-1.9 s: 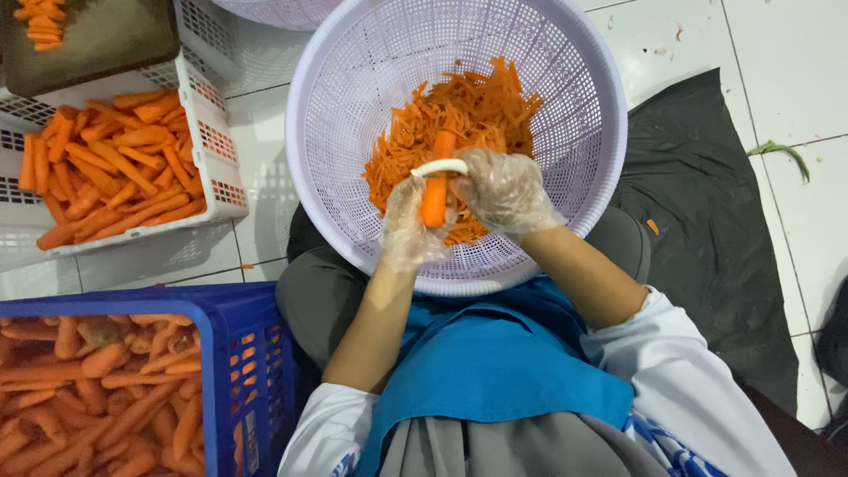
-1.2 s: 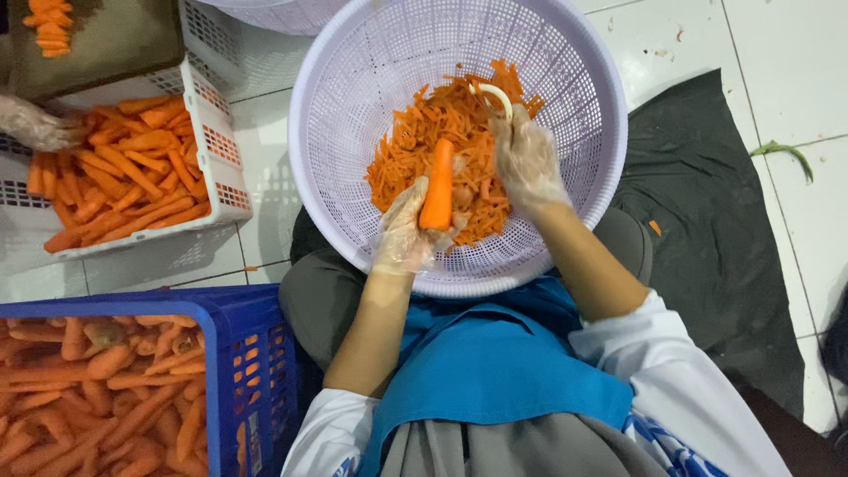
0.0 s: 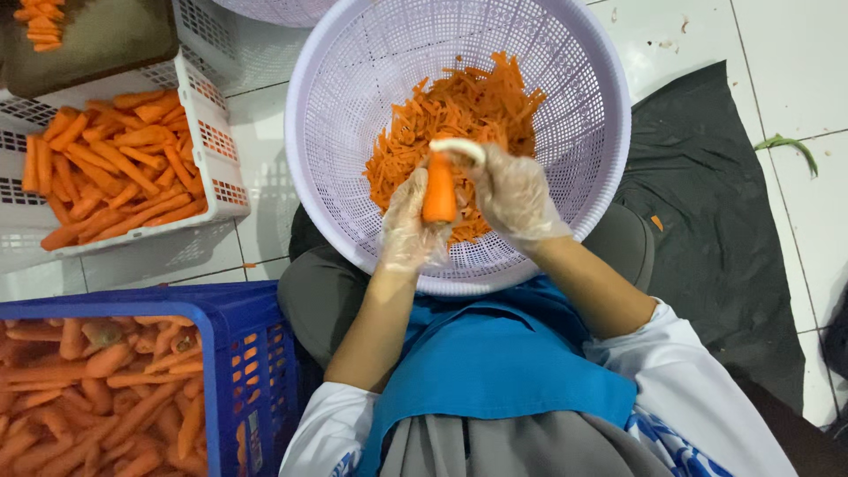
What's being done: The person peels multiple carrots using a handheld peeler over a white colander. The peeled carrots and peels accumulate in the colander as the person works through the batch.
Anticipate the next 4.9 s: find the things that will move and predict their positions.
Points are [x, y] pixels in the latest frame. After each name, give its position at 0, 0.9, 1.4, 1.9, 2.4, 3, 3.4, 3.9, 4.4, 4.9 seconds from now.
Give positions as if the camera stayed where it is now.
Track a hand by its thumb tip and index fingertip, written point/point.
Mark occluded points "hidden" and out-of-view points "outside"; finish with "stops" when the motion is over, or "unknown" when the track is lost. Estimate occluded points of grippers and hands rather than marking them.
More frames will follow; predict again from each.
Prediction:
white handheld peeler: [465, 151] [481, 101] [508, 85] [512, 93] [626, 118] [793, 159] [757, 227] [543, 254] [440, 180] [429, 197]
short thick carrot: [440, 186] [444, 173] [439, 178] [453, 190] [555, 145] [718, 160] [714, 210] [506, 286] [464, 293] hidden
long slender carrot: hidden hidden hidden hidden hidden hidden hidden [425, 161] [438, 179] [429, 179]
left hand: [416, 170]/[443, 160] [433, 177]/[446, 161] [412, 180]/[442, 185] [432, 191]/[454, 189] [474, 137]/[469, 143] [496, 179]/[489, 161] [485, 177]/[484, 174] [402, 180]/[428, 188] [412, 194]/[432, 200] [408, 190]/[427, 219]
right hand: [480, 157]/[476, 151] [470, 135]/[463, 130] [498, 115]/[500, 133] [496, 110]/[482, 126] [568, 129]/[570, 127] [753, 153]/[748, 162] [735, 213]/[713, 218] [535, 270]/[527, 255] [453, 189]/[454, 176] [444, 180]/[448, 177]

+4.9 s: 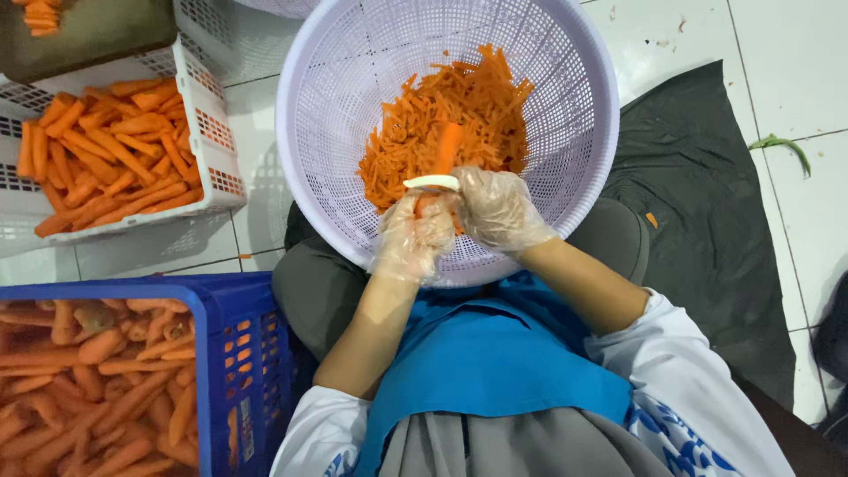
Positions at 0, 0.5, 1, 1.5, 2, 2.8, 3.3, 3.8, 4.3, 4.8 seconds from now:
white handheld peeler: [440, 184] [450, 172] [481, 112] [501, 87] [486, 97] [442, 164] [489, 96] [454, 126] [464, 120] [513, 107]
long slender carrot: [439, 168] [438, 167] [434, 173] [440, 174] [437, 174] [432, 184] [429, 178] [426, 181] [425, 175] [446, 181]
left hand: [417, 180]/[435, 209] [421, 180]/[440, 185] [420, 182]/[442, 178] [418, 179]/[445, 175] [416, 177]/[449, 176] [412, 172]/[438, 169] [405, 170]/[437, 177] [401, 168]/[444, 168] [403, 162]/[431, 197] [406, 143]/[450, 160]
right hand: [456, 167]/[460, 165] [465, 167]/[463, 159] [484, 132]/[487, 147] [498, 115]/[495, 124] [488, 112]/[489, 132] [461, 163]/[453, 152] [492, 119]/[490, 133] [463, 147]/[469, 133] [475, 131]/[473, 131] [480, 130]/[482, 136]

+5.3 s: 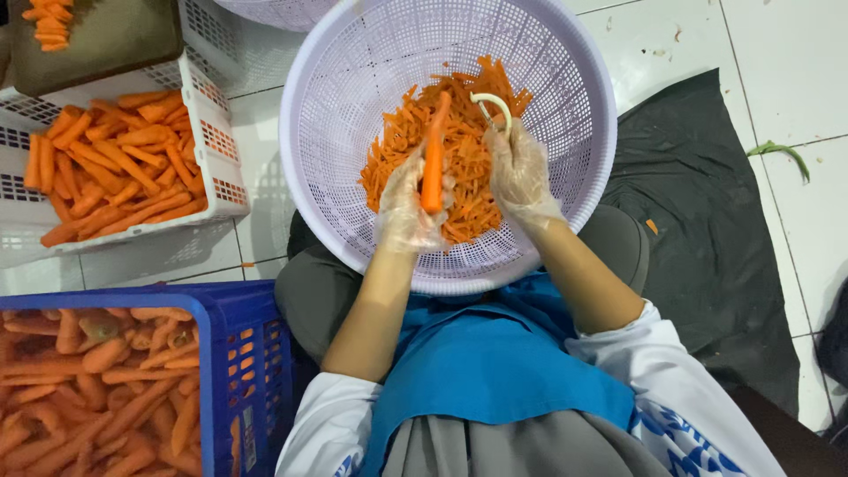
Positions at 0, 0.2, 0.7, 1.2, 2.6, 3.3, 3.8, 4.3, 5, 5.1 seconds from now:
white handheld peeler: [498, 110] [442, 171] [464, 132] [446, 166] [442, 182] [437, 162] [466, 124] [487, 90] [444, 150] [439, 146]
long slender carrot: [433, 154] [441, 163] [437, 185] [431, 187] [431, 184] [422, 187] [433, 197] [450, 191] [432, 178] [427, 178]
left hand: [423, 161]/[433, 142] [422, 172]/[441, 161] [416, 179]/[447, 170] [407, 177]/[441, 197] [408, 183]/[440, 186] [399, 180]/[421, 218] [409, 195]/[449, 184] [424, 192]/[451, 198] [408, 188]/[432, 174] [405, 187]/[428, 172]
right hand: [488, 138]/[480, 149] [454, 180]/[458, 166] [478, 134]/[491, 129] [451, 170]/[452, 160] [455, 190]/[453, 171] [441, 170]/[446, 159] [474, 127]/[464, 134] [445, 128]/[451, 134] [457, 160]/[463, 154] [454, 157]/[456, 152]

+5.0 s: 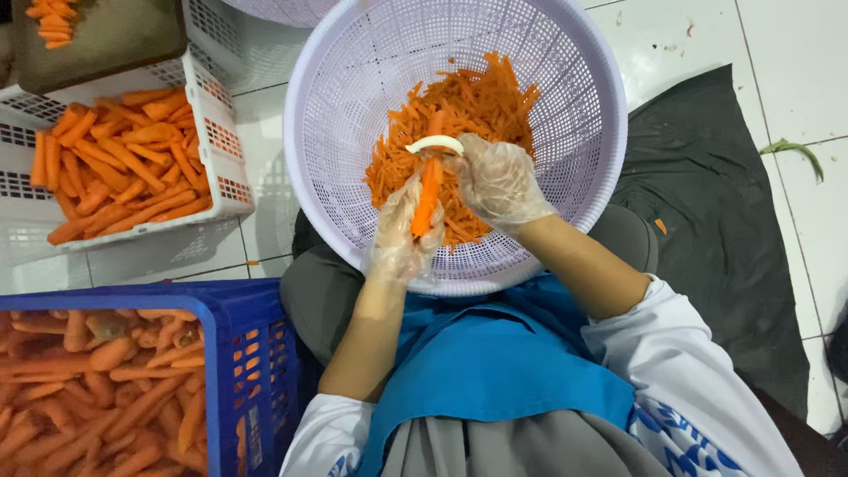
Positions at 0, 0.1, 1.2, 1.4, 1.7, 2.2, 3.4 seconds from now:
white handheld peeler: [443, 146] [437, 142] [453, 114] [512, 71] [432, 171] [490, 88] [512, 93]
long slender carrot: [431, 175] [425, 175] [429, 184] [423, 179] [426, 179] [419, 173] [461, 166]
left hand: [406, 185]/[431, 171] [403, 184]/[427, 169] [405, 194]/[436, 168] [398, 194]/[435, 167] [412, 192]/[431, 187] [401, 181]/[427, 170] [460, 210]/[443, 156]
right hand: [456, 156]/[461, 150] [452, 153]/[454, 148] [467, 127]/[475, 126] [507, 96]/[503, 97] [449, 168]/[447, 156] [497, 109]/[497, 119] [484, 117]/[482, 128]

